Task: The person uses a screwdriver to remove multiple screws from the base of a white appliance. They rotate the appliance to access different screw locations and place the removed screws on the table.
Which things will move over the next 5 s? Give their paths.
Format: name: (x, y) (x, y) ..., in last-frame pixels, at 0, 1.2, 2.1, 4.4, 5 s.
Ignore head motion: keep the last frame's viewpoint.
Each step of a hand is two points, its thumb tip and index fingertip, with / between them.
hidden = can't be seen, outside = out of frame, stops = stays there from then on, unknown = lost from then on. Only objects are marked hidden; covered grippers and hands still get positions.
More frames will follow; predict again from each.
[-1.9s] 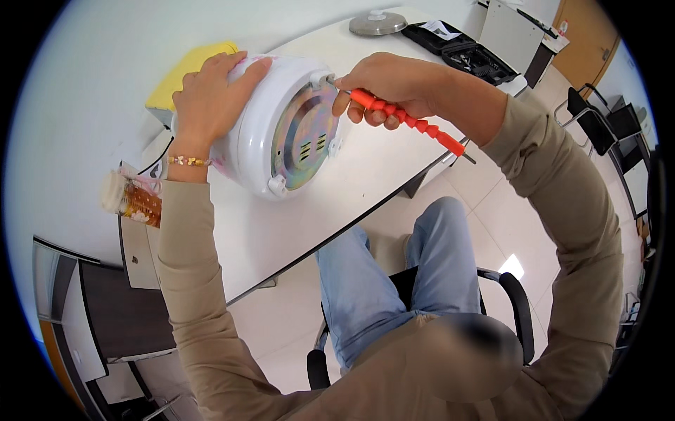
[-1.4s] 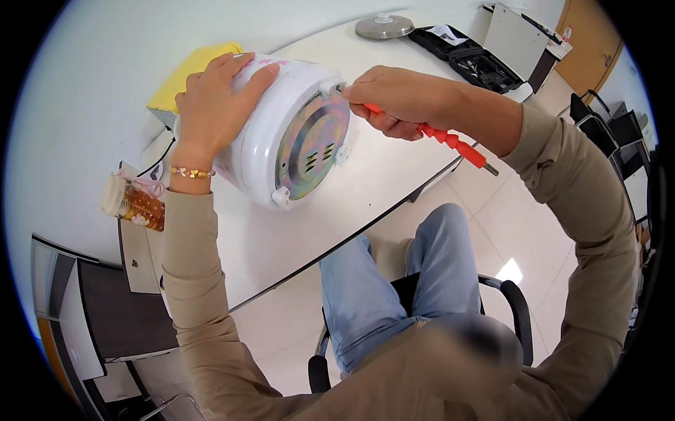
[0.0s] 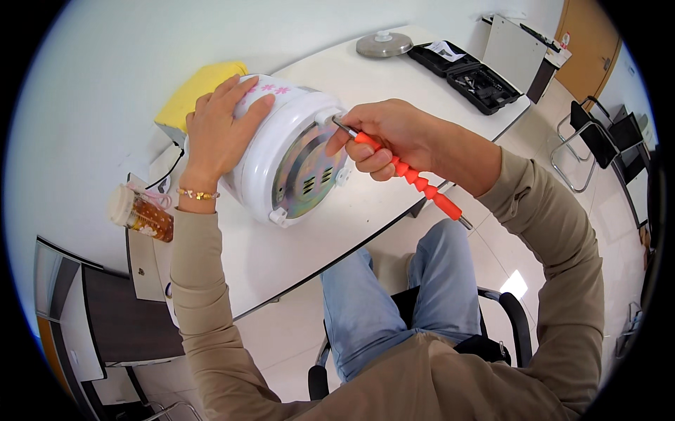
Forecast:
white floral rice cooker: (278, 147) (263, 144) stops
orange flexible screwdriver: (406, 174) (424, 187) (426, 208) (395, 221) (407, 239)
metal screwdriver bit: (339, 123) (331, 125) (367, 169) hidden hidden
left hand: (267, 102)/(253, 83) (318, 127)/(319, 121) (369, 181)/(361, 177) (351, 207)/(360, 200) (369, 228)/(375, 221)
right hand: (345, 120)/(336, 152) (371, 134)/(353, 156) (369, 127)/(367, 184) (402, 219)/(401, 224) (404, 237)/(401, 256)

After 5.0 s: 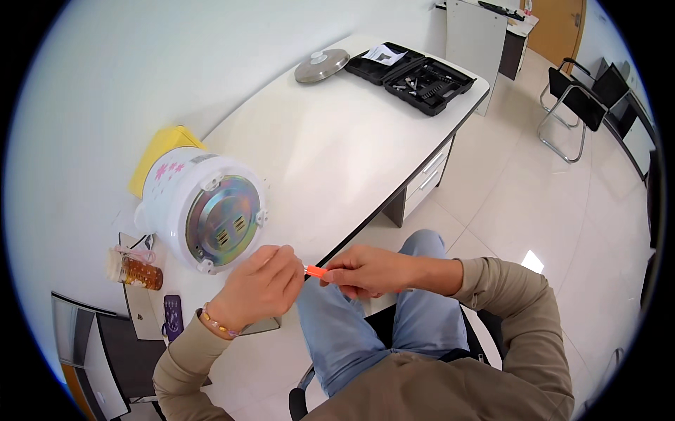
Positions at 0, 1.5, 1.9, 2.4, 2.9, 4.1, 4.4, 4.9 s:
orange flexible screwdriver: (333, 277) (347, 280) (340, 283) (340, 285) (336, 294) (299, 224) (289, 221) (289, 210)
metal screwdriver bit: hidden (297, 238) (293, 247) (295, 249) (288, 245) (230, 189) (223, 187) (220, 186)
left hand: (289, 272)/(293, 266) (302, 245)/(310, 237) (301, 256)/(290, 233) (300, 258)/(288, 237) (287, 252)/(296, 237) (159, 183)/(155, 169) (166, 149)/(155, 150) (174, 151)/(171, 156)
right hand: (326, 277)/(333, 292) (336, 270)/(320, 278) (330, 277)/(318, 281) (334, 283)/(325, 281) (338, 292)/(315, 276) (280, 213)/(265, 225) (269, 206)/(259, 222) (266, 195)/(258, 218)

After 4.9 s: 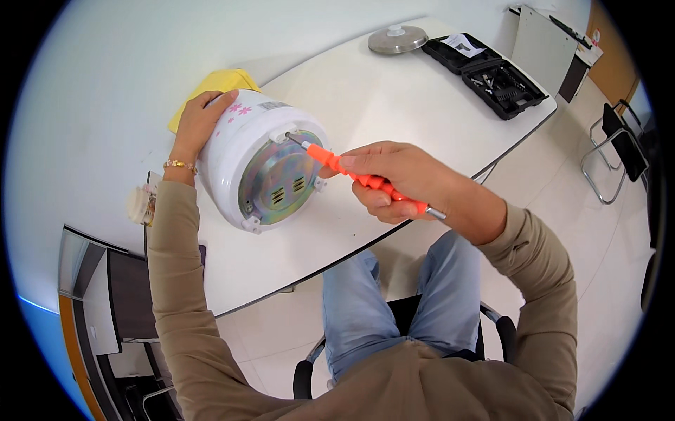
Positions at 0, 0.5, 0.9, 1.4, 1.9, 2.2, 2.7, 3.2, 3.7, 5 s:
white floral rice cooker: (262, 159) (266, 157) (269, 156) (272, 155) (272, 159) (277, 155) (278, 156) (279, 155) (272, 155) (264, 146)
orange flexible screwdriver: (368, 181) (374, 157) (351, 158) (369, 176) (370, 180) (373, 181) (373, 185) (377, 183) (381, 178) (407, 96)
metal screwdriver bit: (294, 139) (292, 135) (296, 137) (295, 141) (297, 142) (300, 140) (301, 141) (304, 138) (308, 131) (327, 97)
left hand: (234, 93)/(226, 99) (237, 93)/(231, 96) (238, 93)/(229, 95) (238, 95)/(227, 95) (239, 94)/(229, 93) (242, 92)/(232, 92) (243, 92)/(231, 92) (244, 92)/(233, 90) (241, 93)/(230, 95) (204, 143)/(218, 139)
right hand: (347, 159)/(330, 182) (341, 147)/(350, 179) (339, 166)/(359, 176) (327, 149)/(339, 189) (331, 152)/(345, 182) (324, 153)/(341, 176) (320, 145)/(319, 177) (319, 145)/(329, 167) (317, 135)/(337, 156) (351, 105)/(361, 107)

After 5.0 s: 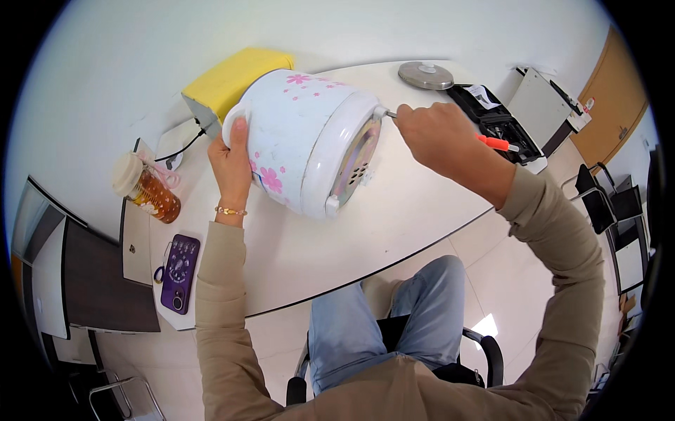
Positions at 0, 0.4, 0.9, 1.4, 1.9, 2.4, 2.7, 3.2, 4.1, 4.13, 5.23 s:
white floral rice cooker: (304, 142) (301, 140) (302, 132) (377, 104) (380, 109) (369, 100) (346, 89) (260, 115) (256, 160) (260, 161) (289, 173)
orange flexible screwdriver: (464, 136) (408, 125) (427, 213) (425, 221) (419, 221) (419, 221) (421, 225) (398, 188) (383, 152) (382, 151) (434, 134)
metal screwdriver bit: (390, 114) (382, 112) (400, 160) (423, 167) (415, 163) (414, 165) (401, 170) (340, 169) (331, 140) (334, 140) (417, 118)
small metal screw: hidden hidden hidden hidden (382, 182) (382, 182) (382, 182) (359, 155) hidden hidden hidden
left hand: (240, 119)/(249, 120) (236, 120)/(244, 121) (246, 104)/(247, 114) (372, 77)/(334, 79) (385, 97)/(363, 88) (364, 73)/(329, 69) (327, 51)/(297, 63) (178, 88)/(189, 93) (181, 149)/(220, 134) (183, 149)/(221, 134) (193, 154)/(229, 135)
right hand: (412, 128)/(420, 133) (388, 114)/(402, 138) (400, 166)/(395, 187) (420, 177)/(407, 179) (411, 173)/(401, 179) (407, 177)/(398, 184) (397, 191)/(394, 194) (363, 181)/(360, 174) (348, 146)/(348, 148) (348, 145)/(348, 147) (424, 128)/(425, 128)

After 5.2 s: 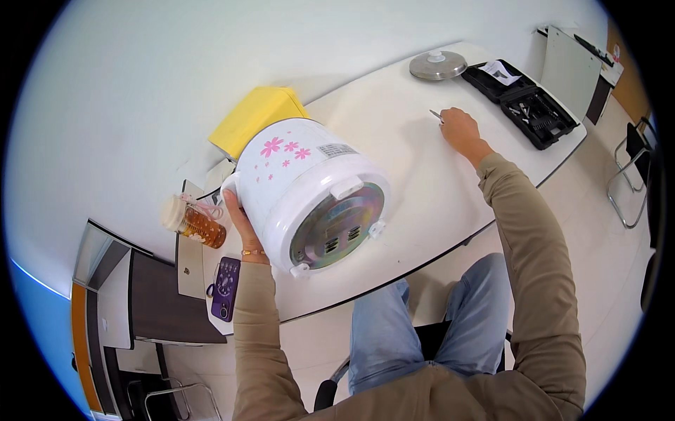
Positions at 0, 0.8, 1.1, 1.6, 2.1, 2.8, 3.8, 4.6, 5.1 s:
white floral rice cooker: (310, 196) (308, 190) (306, 189) (315, 176) (334, 164) (341, 158) (373, 164) (355, 155) (365, 156)
orange flexible screwdriver: (456, 127) (498, 246) (466, 287) (467, 287) (466, 265) (419, 147) (393, 298) (430, 344) (427, 379)
metal screwdriver bit: (435, 114) (496, 188) (467, 225) (467, 224) (464, 203) (398, 123) (382, 247) (424, 290) (426, 259)
left hand: (221, 193)/(253, 170) (227, 180)/(221, 172) (230, 183)/(253, 170) (235, 170)/(261, 157) (308, 89)/(291, 114) (278, 172)/(305, 159) (390, 90)/(374, 77) (285, 124)/(298, 129) (330, 92)/(316, 116)
right hand: (444, 123)/(446, 123) (498, 195)/(484, 200) (467, 235)/(450, 242) (463, 239)/(447, 238) (460, 218)/(444, 213) (379, 158)/(395, 112) (394, 229)/(355, 246) (428, 293)/(417, 301) (421, 342)/(399, 355)

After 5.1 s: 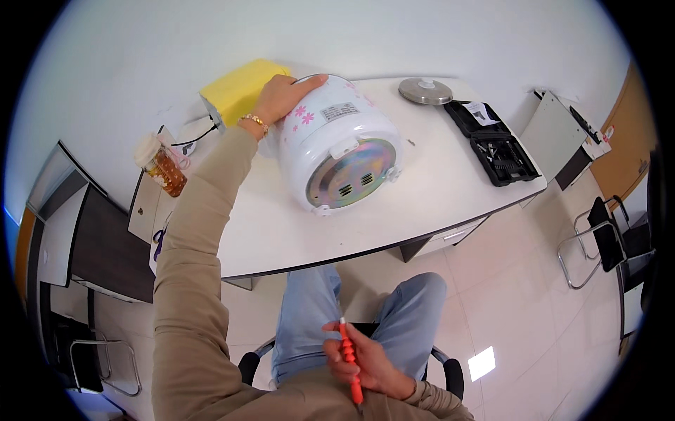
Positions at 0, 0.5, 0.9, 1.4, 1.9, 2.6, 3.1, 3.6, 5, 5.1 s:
white floral rice cooker: (335, 144) (342, 150) (348, 145) (349, 145) (343, 140) (336, 138) (323, 132) (315, 131) stops
orange flexible screwdriver: (351, 363) (393, 263) (390, 239) (396, 229) (427, 213) (431, 199) (445, 197) (447, 196) (431, 201) (437, 205)
metal screwdriver bit: (368, 244) (379, 189) (366, 164) (367, 156) (375, 148) (381, 149) (396, 151) hidden (376, 155) (376, 156)
left hand: (324, 80)/(303, 99) (325, 107)/(340, 94) (338, 155)/(364, 131) (338, 151)/(365, 134) (355, 149)/(380, 133) (370, 147)/(381, 138) (385, 156)/(389, 147) (381, 156)/(382, 150) (370, 156)/(371, 144) (367, 154)/(367, 143)
right hand: (349, 325)/(327, 333) (393, 215)/(358, 227) (380, 187)/(358, 212) (380, 181)/(365, 205) (383, 177)/(396, 195) (458, 170)/(427, 204) (469, 188)/(429, 208) (456, 197)/(461, 234) (436, 167)/(396, 203) (464, 175)/(421, 218)

